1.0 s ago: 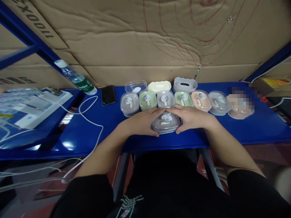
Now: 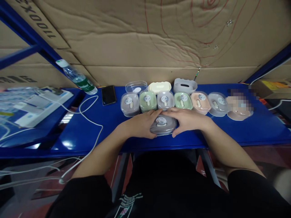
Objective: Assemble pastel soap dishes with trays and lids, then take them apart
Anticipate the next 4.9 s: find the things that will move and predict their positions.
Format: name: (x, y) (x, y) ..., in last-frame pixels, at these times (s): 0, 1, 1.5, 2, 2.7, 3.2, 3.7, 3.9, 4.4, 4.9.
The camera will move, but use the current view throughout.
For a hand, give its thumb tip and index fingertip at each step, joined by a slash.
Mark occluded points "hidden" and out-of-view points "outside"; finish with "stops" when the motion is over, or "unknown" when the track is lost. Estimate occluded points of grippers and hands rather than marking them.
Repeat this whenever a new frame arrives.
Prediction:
gray soap dish with clear lid: (163, 125) (104, 122) (112, 111) (109, 112) stops
cream soap dish tray: (160, 87) (160, 87) (159, 86) (160, 77) (172, 116) (173, 127) (171, 125) (170, 126) stops
gray slotted soap dish body: (185, 85) (185, 85) (185, 85) (185, 85) (185, 85) (185, 85) (190, 80) (196, 71) (172, 99) (170, 118)
left hand: (156, 136)/(164, 110) (107, 131)/(93, 120) (120, 118)/(98, 105) (126, 132)/(106, 116) (164, 126)/(167, 103) (167, 140)/(169, 117) (167, 138)/(165, 118) (165, 140)/(163, 119) (164, 117)/(161, 92) (168, 129)/(167, 104)
right hand: (172, 137)/(159, 114) (178, 92)/(172, 88) (172, 91)/(168, 90) (172, 81)/(169, 82) (188, 92)/(186, 95) (196, 91)/(192, 89) (196, 86)/(194, 87) (200, 80)/(198, 81) (192, 95)/(188, 100) (177, 102)/(179, 99)

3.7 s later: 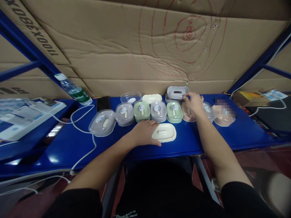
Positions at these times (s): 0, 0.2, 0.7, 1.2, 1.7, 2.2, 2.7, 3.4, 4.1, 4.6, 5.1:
gray slotted soap dish body: (178, 92) (181, 85) (159, 109) (160, 125) (161, 130) (161, 132) (162, 132) (160, 133) (159, 132) stops
clear lid with sticker: (131, 97) (131, 97) (131, 97) (131, 97) (131, 97) (131, 97) (131, 97) (131, 97) (131, 98) (129, 91) (160, 100)
left hand: (160, 146)/(158, 126) (158, 149)/(157, 128) (156, 125)/(153, 103) (160, 136)/(159, 113) (162, 145)/(161, 121) (160, 147)/(160, 125) (158, 145)/(162, 123) (155, 143)/(159, 122) (154, 143)/(158, 122) (154, 144)/(158, 122) (157, 134)/(155, 120)
right hand: (185, 97)/(183, 97) (187, 91)/(186, 93) (178, 105)/(177, 109) (167, 111)/(169, 108) (166, 140)/(155, 119) (167, 141)/(155, 123) (167, 134)/(158, 121) (147, 96)/(143, 97) (146, 100)/(141, 100) (141, 91)/(138, 94) (168, 91)/(168, 94)

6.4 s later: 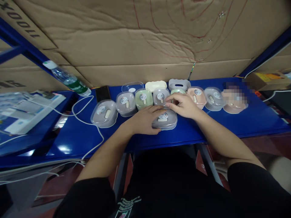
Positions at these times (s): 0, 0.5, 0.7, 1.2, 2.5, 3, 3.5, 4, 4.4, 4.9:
gray slotted soap dish body: (165, 123) (165, 124) (167, 125) (164, 127) (230, 121) stops
clear lid with sticker: (164, 117) (165, 119) (167, 121) (163, 124) (231, 117) stops
cream soap dish tray: (156, 85) (156, 85) (156, 85) (156, 85) (156, 85) (156, 85) (154, 86) (150, 77) (153, 89) (169, 123)
left hand: (160, 129)/(168, 112) (161, 135)/(167, 113) (165, 137)/(169, 113) (166, 131)/(170, 115) (168, 130)/(170, 117) (168, 129)/(170, 116) (167, 129)/(169, 116) (167, 127)/(169, 115) (163, 119)/(165, 101) (168, 138)/(171, 111)
right hand: (166, 104)/(164, 103) (165, 107)/(164, 105) (164, 114)/(165, 113) (163, 127)/(163, 126) (240, 109)/(236, 110) (168, 84)/(165, 83) (168, 90)/(165, 89) (161, 79)/(160, 79) (167, 90)/(171, 90) (175, 87)/(176, 92)

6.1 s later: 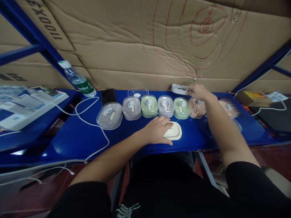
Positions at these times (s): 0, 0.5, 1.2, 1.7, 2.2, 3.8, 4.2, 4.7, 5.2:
gray slotted soap dish body: (181, 89) (176, 112) (171, 127) (167, 129) (167, 128) (168, 128) (168, 127) (172, 129) (172, 129)
clear lid with sticker: (138, 93) (138, 93) (138, 93) (138, 93) (138, 93) (141, 90) (144, 82) (174, 99) (177, 116)
left hand: (173, 145)/(173, 125) (167, 127)/(175, 113) (169, 139)/(170, 116) (159, 141)/(168, 119) (161, 142)/(170, 117) (166, 143)/(165, 120) (166, 140)/(166, 118) (170, 125)/(166, 115) (170, 127)/(171, 106)
right hand: (187, 93)/(187, 93) (184, 105)/(184, 110) (174, 136)/(163, 115) (174, 137)/(160, 117) (171, 138)/(160, 111) (151, 89)/(149, 90) (151, 88)/(151, 86) (185, 91)/(186, 94) (188, 108)/(189, 109)

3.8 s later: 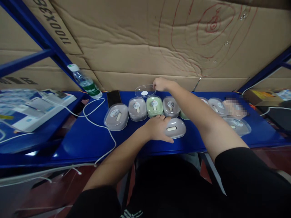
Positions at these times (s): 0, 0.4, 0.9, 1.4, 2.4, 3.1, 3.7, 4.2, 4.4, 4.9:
clear lid with sticker: (145, 91) (149, 83) (182, 99) (185, 116) (177, 127) (176, 126) stops
left hand: (172, 143)/(171, 120) (172, 141)/(172, 119) (176, 125)/(172, 116) (177, 127)/(177, 106) (170, 140)/(176, 120) (171, 139)/(175, 117) (170, 139)/(173, 116) (172, 138)/(175, 117) (172, 138)/(176, 118) (174, 111)/(169, 98)
right hand: (156, 89)/(153, 90) (155, 89)/(156, 87) (193, 91)/(192, 94) (196, 108)/(196, 109) (181, 123)/(178, 120) (182, 127)/(177, 119) (178, 123)/(173, 117) (178, 121)/(174, 114) (181, 113)/(178, 109) (180, 99)/(177, 93)

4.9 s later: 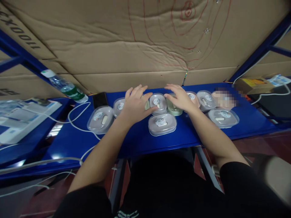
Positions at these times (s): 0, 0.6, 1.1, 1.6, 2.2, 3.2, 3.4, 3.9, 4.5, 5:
gray slotted soap dish body: (162, 126) (162, 126) (162, 126) (159, 127) (158, 128) (160, 118) (165, 125) (159, 110) (163, 123) (161, 115)
clear lid with sticker: (162, 122) (162, 122) (162, 122) (160, 123) (159, 123) (171, 94) (166, 96) (150, 76) (137, 89) (139, 93)
left hand: (158, 109)/(153, 96) (150, 115)/(146, 102) (150, 115)/(146, 102) (150, 115)/(145, 104) (151, 114)/(151, 97) (161, 123)/(159, 102) (163, 129)/(165, 108) (156, 111)/(152, 96) (165, 128)/(163, 107) (161, 119)/(155, 99)
right hand: (165, 96)/(163, 89) (164, 105)/(162, 99) (166, 102)/(164, 96) (160, 137)/(152, 120) (164, 134)/(149, 117) (169, 107)/(165, 84) (168, 103)/(160, 92) (152, 68)/(151, 66) (133, 83)/(136, 85) (136, 81)/(140, 80)

